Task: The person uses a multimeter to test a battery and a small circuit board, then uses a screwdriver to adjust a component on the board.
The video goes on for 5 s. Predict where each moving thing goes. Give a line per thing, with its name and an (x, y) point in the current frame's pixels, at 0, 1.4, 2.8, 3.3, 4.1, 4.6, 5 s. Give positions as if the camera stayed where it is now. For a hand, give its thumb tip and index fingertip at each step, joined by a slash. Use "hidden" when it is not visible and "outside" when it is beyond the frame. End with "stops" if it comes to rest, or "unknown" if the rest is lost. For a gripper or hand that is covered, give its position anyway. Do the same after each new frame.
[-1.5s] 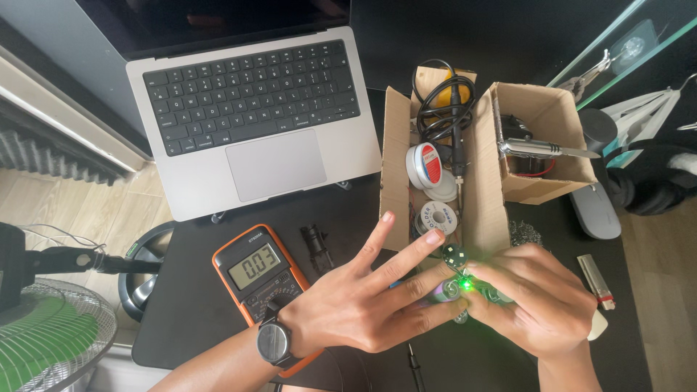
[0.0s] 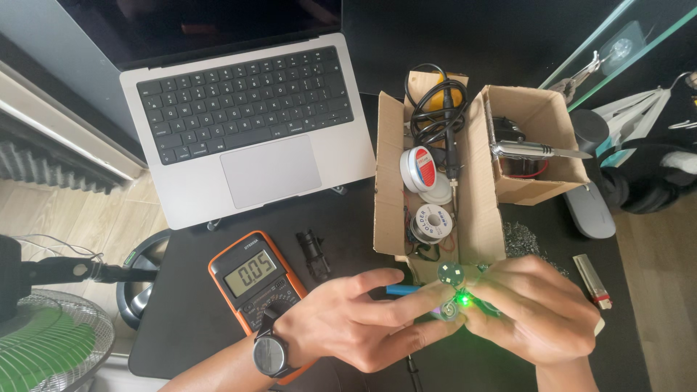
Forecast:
purple cylindrical battery: (443, 310) (443, 311) (438, 305) (439, 298) (427, 293) (394, 285) (389, 282)
small circuit board assembly with red wire: (463, 298) (462, 298) (455, 292) (456, 284) (452, 277) (432, 267) (423, 274)
left hand: (417, 324)/(455, 311) (409, 317)/(455, 309) (412, 306)/(457, 306) (416, 305)/(459, 302) (421, 317)/(448, 300) (406, 297)/(398, 262) (411, 297)/(410, 274)
right hand: (461, 287)/(477, 271) (459, 287)/(476, 270) (457, 303)/(465, 279) (458, 297)/(464, 267) (452, 287)/(463, 258) (438, 279)/(442, 252) (427, 287)/(437, 264)

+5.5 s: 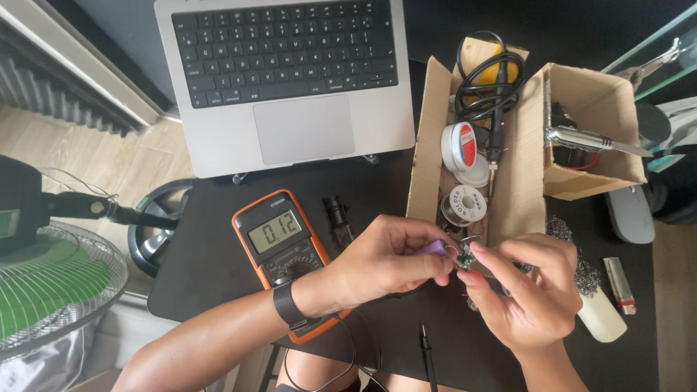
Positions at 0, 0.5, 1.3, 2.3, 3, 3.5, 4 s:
purple cylindrical battery: (430, 252) (419, 261) (417, 260) (421, 251) (420, 268) stops
left hand: (445, 267)/(458, 256) (437, 255)/(456, 256) (442, 251)/(456, 257) (450, 265)/(464, 252) (441, 245)/(458, 262) stops
right hand: (458, 266)/(479, 243) (461, 263)/(483, 243) (461, 261)/(484, 243) (469, 262)/(483, 244) (469, 256)/(488, 252) (465, 261)/(486, 257) (466, 262)/(487, 257)

